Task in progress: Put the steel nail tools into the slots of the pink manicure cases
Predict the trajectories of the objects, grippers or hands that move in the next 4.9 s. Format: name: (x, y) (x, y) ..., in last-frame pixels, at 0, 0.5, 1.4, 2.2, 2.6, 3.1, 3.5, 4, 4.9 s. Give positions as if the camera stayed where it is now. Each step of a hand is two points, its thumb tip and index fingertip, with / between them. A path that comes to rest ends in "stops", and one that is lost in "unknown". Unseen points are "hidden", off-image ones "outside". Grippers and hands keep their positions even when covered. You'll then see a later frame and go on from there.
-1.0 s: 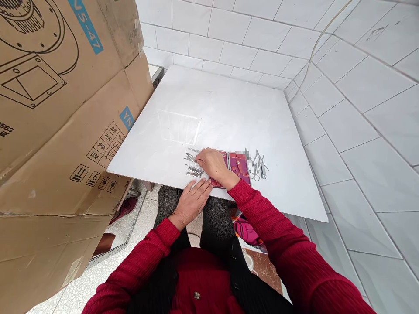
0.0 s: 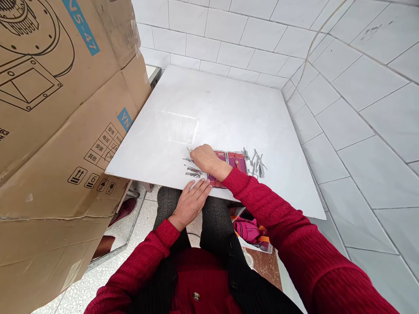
flat steel nail file: hidden hidden (196, 154) (213, 153) (212, 156) (211, 159) (210, 163) stops
slim steel cuticle tool: (191, 160) (191, 160) (191, 160) (191, 160) (191, 160) (191, 160) (191, 160) (191, 160) (198, 156)
right hand: (195, 158)/(195, 160) (197, 158)/(197, 159) (201, 154)/(200, 157) (213, 152)/(210, 143) (215, 150)/(210, 147) (218, 152)/(208, 151) (217, 158)/(209, 154) (213, 158)/(206, 157) (200, 154)/(198, 156)

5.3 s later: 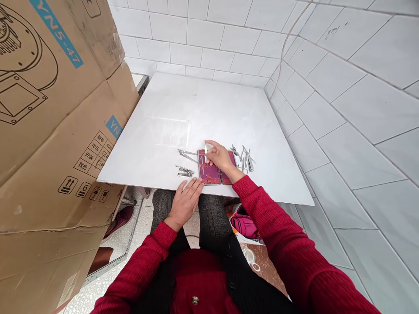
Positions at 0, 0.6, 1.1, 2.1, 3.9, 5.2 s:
slim steel cuticle tool: (206, 154) (203, 158) (204, 162) hidden hidden (203, 164)
flat steel cuticle pusher: (187, 156) (187, 156) (187, 156) (187, 156) hidden (209, 152)
right hand: (206, 155)/(203, 143) (205, 153)/(200, 151) (208, 154)/(200, 155) (190, 157)/(190, 161) unknown

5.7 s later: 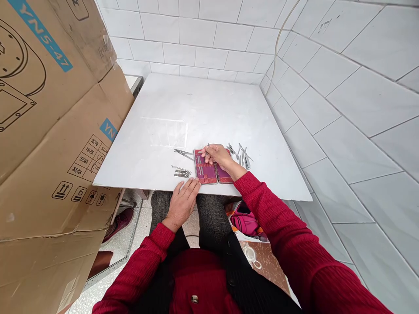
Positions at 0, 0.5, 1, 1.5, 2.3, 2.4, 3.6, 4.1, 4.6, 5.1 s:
flat steel cuticle pusher: (206, 151) (206, 152) (204, 154) (202, 156) (203, 162) (202, 162) hidden hidden hidden hidden
small steel nail pick: (180, 167) (180, 167) (180, 167) (180, 167) (180, 167) (180, 167) (180, 165) (183, 162) (186, 159) (194, 155)
right hand: (201, 145)/(203, 153) (202, 150)/(202, 152) (200, 150)/(205, 145) (203, 147)/(202, 149) (207, 155)/(199, 155) (207, 155)/(199, 155) (184, 163)/(184, 166) (185, 166)/(186, 165) (187, 162)/(186, 164) (192, 160)/(190, 154)

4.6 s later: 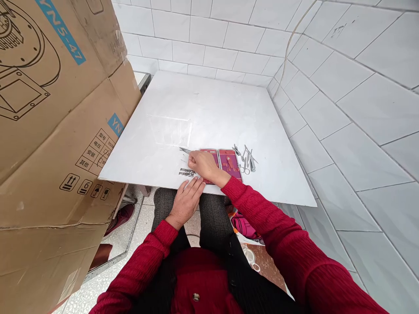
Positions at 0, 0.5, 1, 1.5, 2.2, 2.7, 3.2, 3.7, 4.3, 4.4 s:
small steel nail pick: (191, 158) (200, 154) (210, 151) (211, 153) (209, 154) stops
right hand: (193, 161)/(191, 162) (197, 159)/(196, 153) (210, 154)/(207, 145) (212, 152)/(209, 144) (212, 153)/(207, 145) (211, 152)/(208, 146) (211, 153)/(207, 150) stops

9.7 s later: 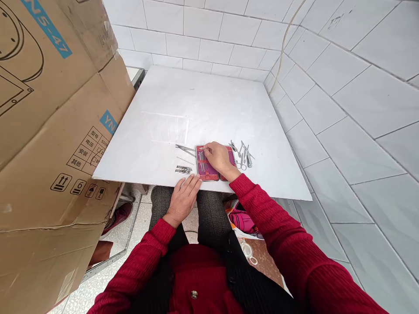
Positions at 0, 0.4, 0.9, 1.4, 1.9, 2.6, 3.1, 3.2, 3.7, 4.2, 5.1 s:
thin steel needle tool: (185, 160) (185, 160) (196, 152) (209, 148) (209, 151) (210, 151) (207, 152) (207, 153) (207, 156) (206, 158) hidden
right hand: (206, 149)/(202, 151) (188, 159)/(188, 161) (194, 155)/(192, 157) (208, 151)/(205, 142) (211, 150)/(205, 143) (211, 148)/(206, 142) (208, 148)/(203, 143) (208, 149)/(203, 144) (208, 149)/(203, 149) (208, 151)/(203, 152) (189, 146)/(190, 149)

